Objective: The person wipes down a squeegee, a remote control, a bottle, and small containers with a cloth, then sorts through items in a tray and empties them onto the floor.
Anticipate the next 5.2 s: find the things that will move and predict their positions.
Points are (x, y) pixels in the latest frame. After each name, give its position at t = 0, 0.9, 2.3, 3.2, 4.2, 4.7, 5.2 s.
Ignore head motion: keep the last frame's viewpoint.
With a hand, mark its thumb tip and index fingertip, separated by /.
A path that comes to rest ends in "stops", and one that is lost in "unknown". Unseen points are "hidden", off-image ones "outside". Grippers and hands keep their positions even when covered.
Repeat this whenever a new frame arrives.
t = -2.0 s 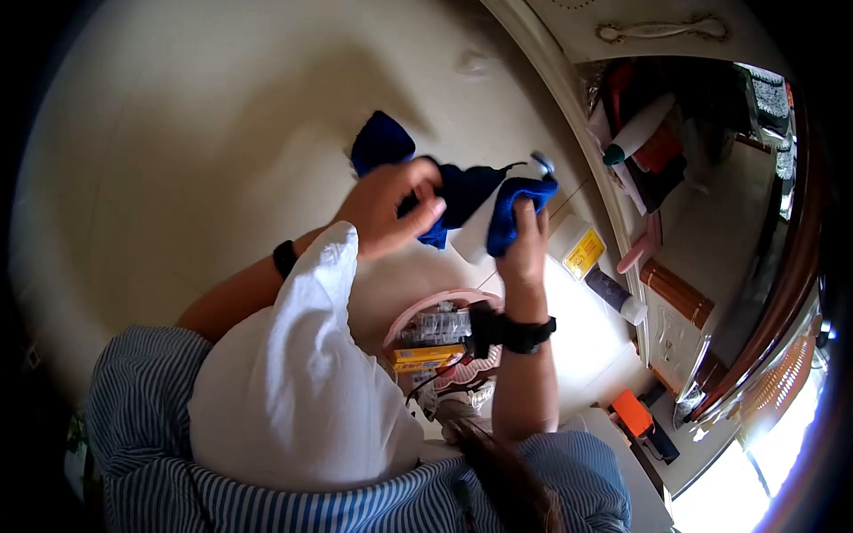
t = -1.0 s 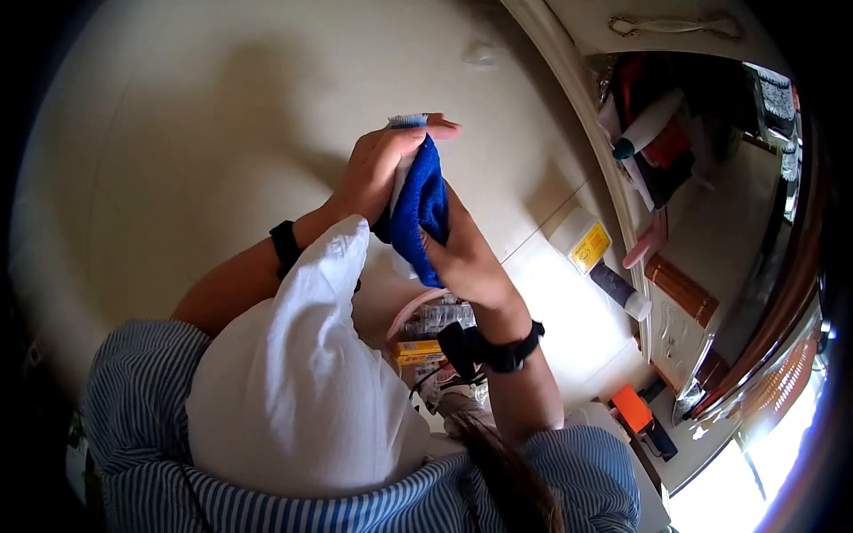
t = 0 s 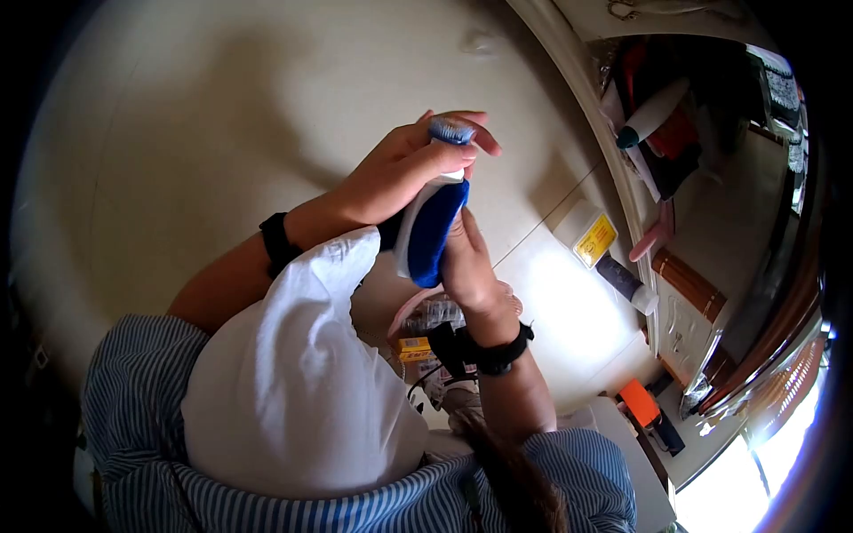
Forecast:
blue cloth: (435, 233) (463, 199) (481, 219) (470, 213) (463, 219) (430, 143) (430, 143)
white bottle with blue cap: (426, 197) (431, 148) (455, 189) (710, 212) hidden hidden (701, 206)
pink scalloped tray: (440, 330) (440, 330) (440, 330) (440, 330) (440, 330) (496, 318) (494, 271)
silver blister pack: (435, 316) (435, 316) (435, 316) (435, 316) (435, 316) (435, 316) (447, 255)
left hand: (466, 146)/(484, 128) (399, 83)/(419, 113) (465, 195)/(467, 178) (441, 235)/(471, 205) (439, 225)/(458, 202) (453, 289)/(459, 274) (429, 230)/(437, 219)
right hand: (443, 200)/(418, 194) (484, 192)/(488, 163) (453, 218)/(506, 156) (702, 199)/(712, 194) (691, 212)/(695, 192) (521, 316)/(520, 317) (493, 265)/(497, 262)

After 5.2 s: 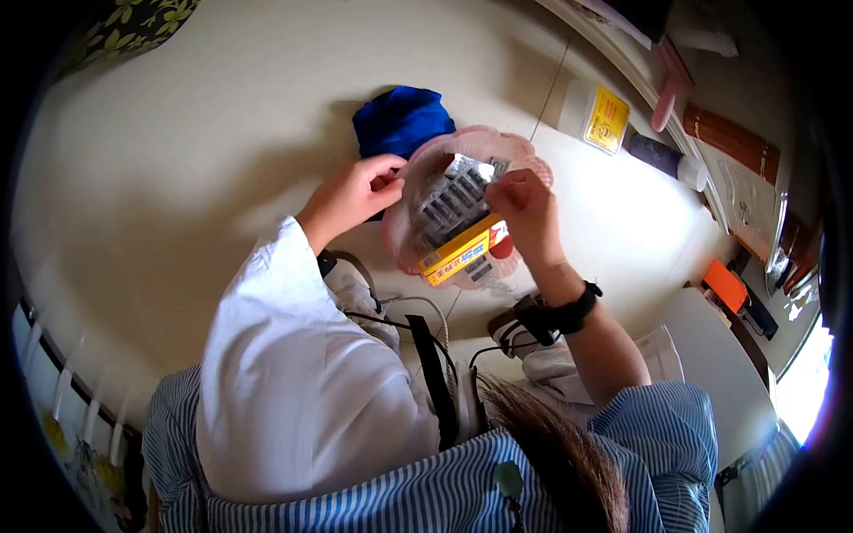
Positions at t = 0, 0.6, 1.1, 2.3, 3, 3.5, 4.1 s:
blue cloth: (400, 121) (400, 121) (400, 121) (305, 109) (302, 120) (312, 119) (326, 124)
pink scalloped tray: (467, 207) (445, 178) stops
silver blister pack: (456, 196) (613, 133) (628, 136) (274, 170) (546, 94) (599, 131) (593, 133)
yellow medicine box: (462, 249) (462, 249) (462, 249) (462, 249) (462, 249) (462, 249) (425, 136)
left hand: (402, 186)/(407, 171) (355, 171)/(356, 154) (349, 124)/(329, 88) (238, 125)/(275, 105) (230, 135)/(263, 111) (244, 132)/(271, 111) (267, 140)/(306, 112)
right hand: (491, 193)/(496, 187) (630, 162)/(630, 159) (655, 171)/(651, 164) (325, 215)/(297, 172) (580, 105)/(575, 94) (604, 145)/(635, 134) (402, 163)/(435, 130)

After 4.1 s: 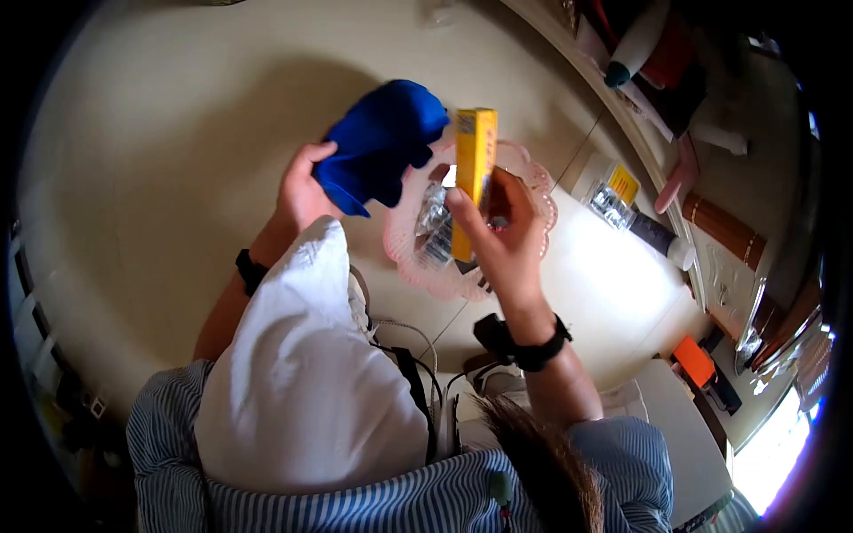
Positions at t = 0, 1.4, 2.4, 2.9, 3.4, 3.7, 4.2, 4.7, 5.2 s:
blue cloth: (382, 141) (362, 105) (369, 111) (406, 145) (396, 121) (398, 123) (402, 117) (397, 129) (408, 141)
yellow medicine box: (473, 180) (454, 159) (562, 245) stops
small jar with red lid: hidden hidden (509, 256) (448, 178) (396, 160) (395, 165) (409, 147) (402, 169) (426, 133)
left hand: (328, 139)/(368, 124) (303, 103)/(339, 86) (320, 116)/(348, 98) (373, 142)/(416, 139) (383, 137)/(401, 116) (396, 129)/(414, 135) (391, 168)/(399, 115) (389, 124)/(419, 140) (361, 136)/(371, 110)
right hand: (451, 198)/(480, 176) (465, 218)/(482, 166) (500, 262)/(521, 241) (439, 201)/(467, 159) (381, 183)/(409, 142) (387, 193)/(414, 143) (402, 162)/(412, 149) (401, 196)/(408, 141) (447, 140)/(403, 110)

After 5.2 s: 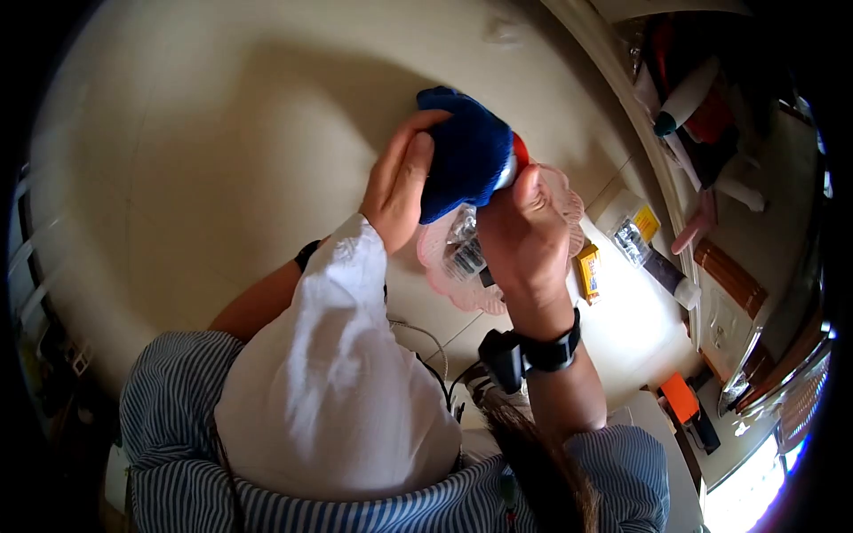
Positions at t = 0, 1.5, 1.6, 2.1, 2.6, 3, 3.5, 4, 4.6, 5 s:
blue cloth: (464, 153) (441, 171) (433, 171) (425, 144) (426, 153) (419, 116) (434, 115) stops
small jar with red lid: (513, 159) hidden hidden (445, 196) (408, 151) (382, 122) (372, 128) stops
red blister pack: (547, 253) (547, 253) (547, 253) (547, 253) (547, 253) (547, 253) (547, 253) (559, 264) (578, 284) (578, 284)
small clear blister pack: hidden hidden hidden hidden hidden hidden (532, 269) (532, 269) (532, 269) (553, 256)
left hand: (434, 143)/(442, 117) (432, 128)/(452, 128) (436, 131)/(459, 140) (410, 139)/(462, 169) (376, 117)/(421, 125) (352, 112)/(399, 124) (382, 141)/(364, 107) (378, 131)/(361, 106) (460, 205)/(474, 187) (454, 203)/(468, 186)
right hand: (533, 170)/(489, 129) (459, 159)/(449, 133) (450, 135)/(447, 124) (460, 95)/(467, 95) (395, 163)/(423, 123) (419, 102)/(433, 100) (566, 185)/(569, 179) (576, 271)/(578, 267) (608, 277)/(613, 273) (542, 269)/(544, 267)

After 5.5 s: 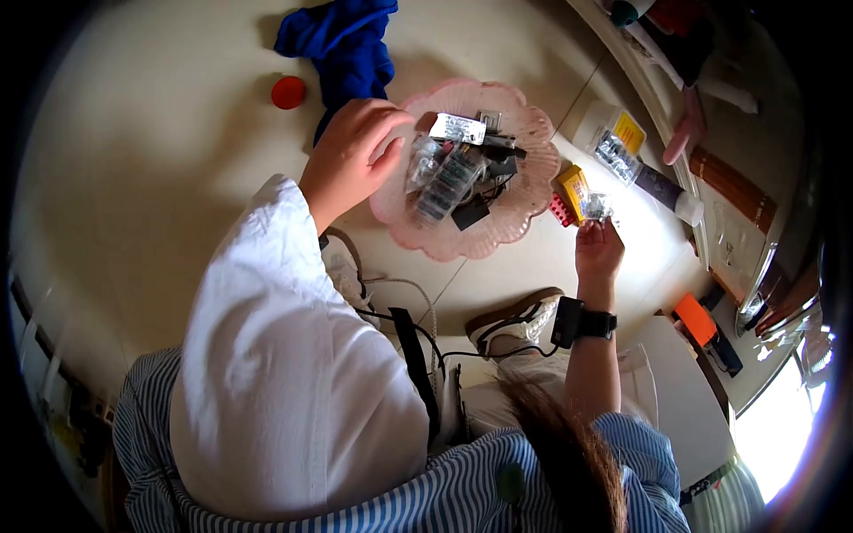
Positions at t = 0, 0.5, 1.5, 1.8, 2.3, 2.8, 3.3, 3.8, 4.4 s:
pink scalloped tray: (465, 169) (465, 169) (465, 169) (465, 169) (462, 171) (438, 217) (433, 213) (430, 195) (434, 154)
blister pack of dark capsules: (448, 185) (448, 185) (538, 160) (584, 211) (595, 200) stops
black binder clip: hidden hidden (499, 163) (499, 163) (499, 163) (499, 163) (499, 163) (529, 198) (581, 179)
left hand: (397, 138)/(409, 118) (395, 141)/(405, 123) (382, 132)/(393, 117) (382, 126)/(391, 111) (391, 133)/(406, 96) (371, 175)/(387, 145) (368, 171)/(394, 142) (357, 156)/(382, 121) (345, 131)/(360, 96)
right hand: (608, 217)/(602, 212) (468, 210)/(483, 203) (534, 182)/(555, 167) (579, 210)/(597, 198) (546, 186)/(554, 157) (525, 216)/(525, 188) (518, 208)/(516, 170) (531, 212)/(539, 185) (565, 181)/(583, 162)

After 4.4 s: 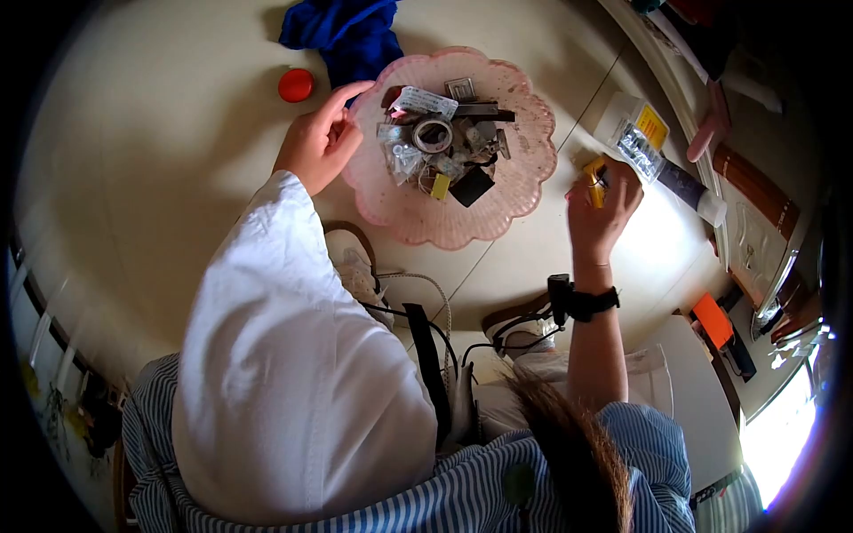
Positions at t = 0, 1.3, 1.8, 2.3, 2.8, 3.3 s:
pink scalloped tray: (449, 147) (448, 146) (444, 169) (458, 248) (462, 258) (481, 288)
slim gray utility knife: (480, 111) (570, 138) (567, 127) stops
left hand: (355, 123)/(369, 87) (360, 115)/(369, 82) (354, 127)/(366, 98) (369, 174)/(376, 167) (369, 186)/(377, 179) (389, 217)/(398, 214)
right hand: (586, 176)/(604, 156) (573, 168)/(586, 155) (552, 159)/(564, 129) (544, 216)/(532, 204) (547, 229)/(538, 211) (576, 259)/(566, 240)

